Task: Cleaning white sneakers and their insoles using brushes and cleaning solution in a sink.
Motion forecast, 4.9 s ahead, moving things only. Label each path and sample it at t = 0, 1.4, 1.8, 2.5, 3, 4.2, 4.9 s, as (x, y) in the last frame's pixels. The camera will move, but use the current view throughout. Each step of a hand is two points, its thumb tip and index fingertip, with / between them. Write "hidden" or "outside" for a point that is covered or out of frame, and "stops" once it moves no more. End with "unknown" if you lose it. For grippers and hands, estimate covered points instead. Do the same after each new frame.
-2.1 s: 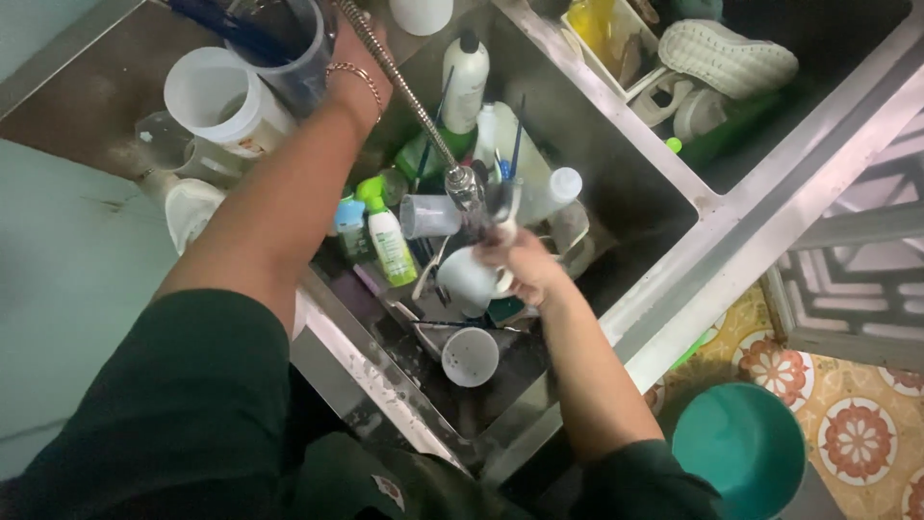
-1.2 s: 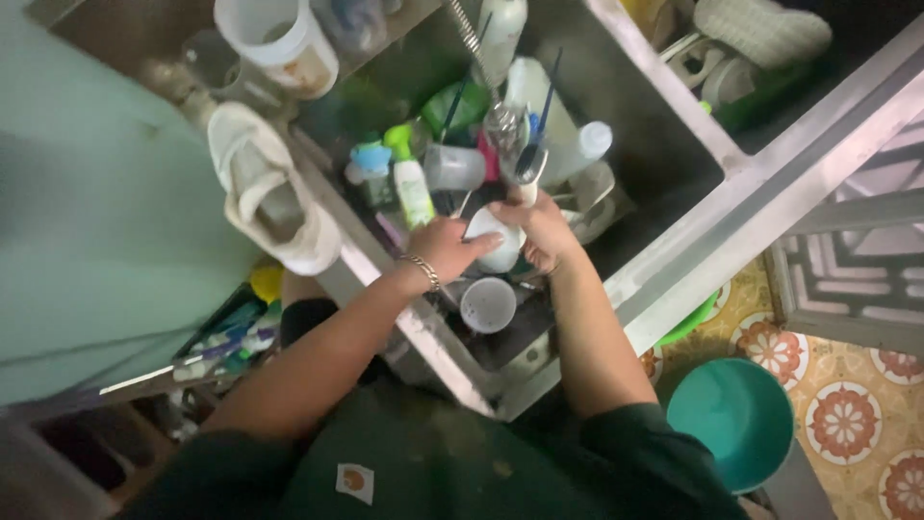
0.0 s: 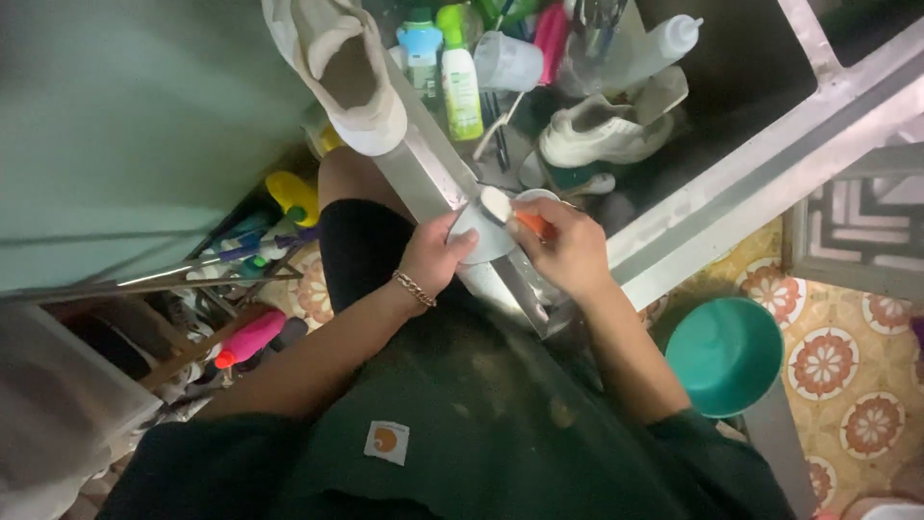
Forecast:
white insole: (482, 234) (485, 247) (491, 242) (484, 242) (483, 239) (474, 205) (490, 211)
orange-handled round brush: (517, 214) (507, 231) (519, 215) (494, 232) (498, 231) (525, 215) (526, 221)
left hand: (482, 227)/(478, 219) (479, 238)/(487, 227) (478, 233)/(481, 224) (475, 235)/(475, 217) (472, 234)/(467, 216) (439, 231)/(435, 209) (488, 242)/(483, 191)
right hand: (511, 225)/(516, 213) (501, 237)/(503, 229) (514, 227)/(518, 218) (490, 242)/(493, 228) (492, 240)/(496, 227) (539, 220)/(542, 223) (524, 233)/(530, 222)

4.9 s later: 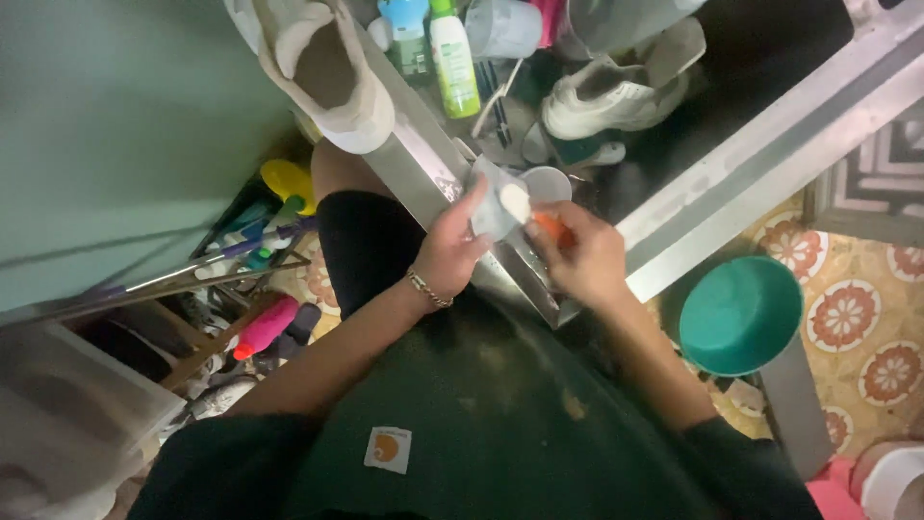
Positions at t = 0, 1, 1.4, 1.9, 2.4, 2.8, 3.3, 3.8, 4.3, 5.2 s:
white insole: (492, 202) (501, 207) (506, 201) (489, 199) (486, 201) (484, 201) (482, 206) (484, 210) (483, 216) (483, 226)
orange-handled round brush: (531, 214) (531, 223) (525, 237) (520, 238) (525, 228) (502, 248) (502, 245) (499, 243) (521, 229) (520, 193)
left hand: (492, 236)/(484, 181) (494, 243)/(492, 184) (487, 245)/(490, 185) (477, 245)/(465, 176) (480, 243)/(466, 184) (475, 245)/(464, 180) (480, 248)/(458, 193) (475, 254)/(458, 193) (468, 264)/(460, 199) (478, 220)/(468, 188)
right hand: (529, 227)/(536, 214) (526, 236)/(528, 224) (530, 249)/(530, 235) (519, 249)/(521, 239) (528, 243)/(529, 233) (502, 258)/(510, 248) (500, 251)/(507, 242) (496, 252)/(501, 236) (519, 240)/(520, 227) (523, 204)/(526, 193)

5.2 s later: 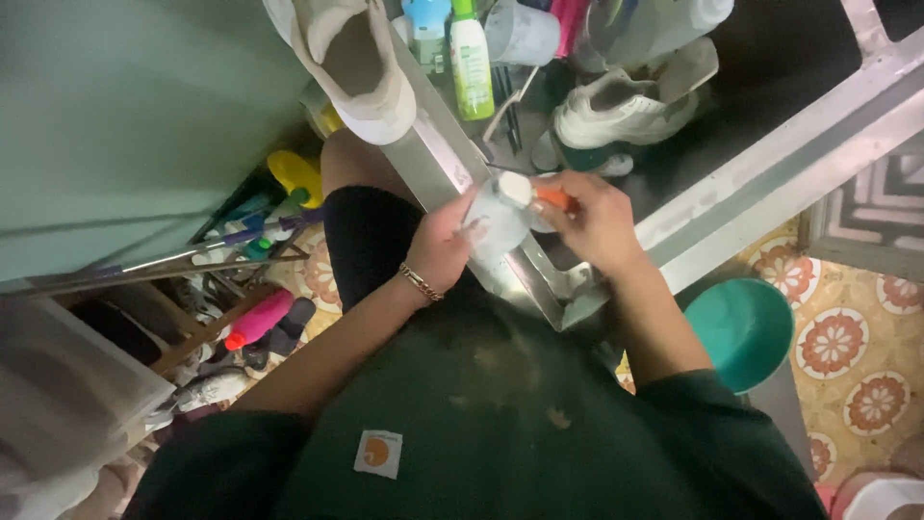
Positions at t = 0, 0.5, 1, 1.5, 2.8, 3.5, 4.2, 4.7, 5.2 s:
white insole: (494, 225) (497, 225) (500, 216) (497, 224) (526, 180) (577, 82) (579, 55) stops
orange-handled round brush: (534, 194) (513, 206) (511, 201) (505, 208) (561, 121) (563, 109) (602, 230) hidden hidden
white sneaker with loose tongue: (625, 111) (625, 111) (625, 111) (625, 111) (625, 111) (625, 111) (544, 129) (503, 87) (610, 174)
white scrub brush with dark bristles: (612, 166) (612, 166) (612, 166) (612, 166) (612, 166) (612, 166) (612, 166) (654, 137) hidden
left hand: (490, 218)/(481, 187) (493, 231)/(491, 199) (490, 227)/(495, 201) (487, 228)/(494, 201) (479, 189)/(472, 161) (525, 97)/(528, 60) (569, 113)/(591, 128) (544, 102)/(557, 68) (579, 185)/(610, 202)
right hand: (536, 204)/(540, 194) (508, 212)/(512, 206) (500, 209)/(509, 202) (496, 215)/(502, 209) (562, 135)/(574, 120) (579, 121)/(584, 109) (595, 217)/(602, 197) (657, 147)/(668, 155) (667, 106)/(646, 117)

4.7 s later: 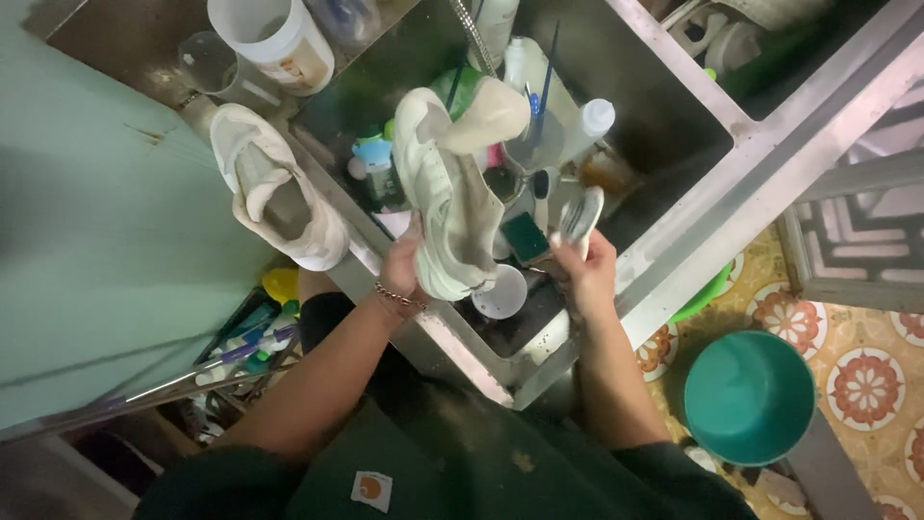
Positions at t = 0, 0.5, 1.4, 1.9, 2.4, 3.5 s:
white sneaker with loose tongue: (448, 195) (553, 252) (621, 233) (576, 179) (586, 182) (491, 203)
white scrub brush with dark bristles: (580, 220) hidden hidden (637, 162) (684, 169) (565, 162)
left hand: (435, 221)/(445, 192) (472, 284)/(493, 297) (509, 253)/(526, 245) (453, 47)/(441, 32) unknown
right hand: (549, 239)/(559, 244) (554, 204)/(542, 214) (638, 210)/(625, 186) (554, 170)/(605, 152) (617, 143)/(642, 150) (511, 172)/(527, 163)

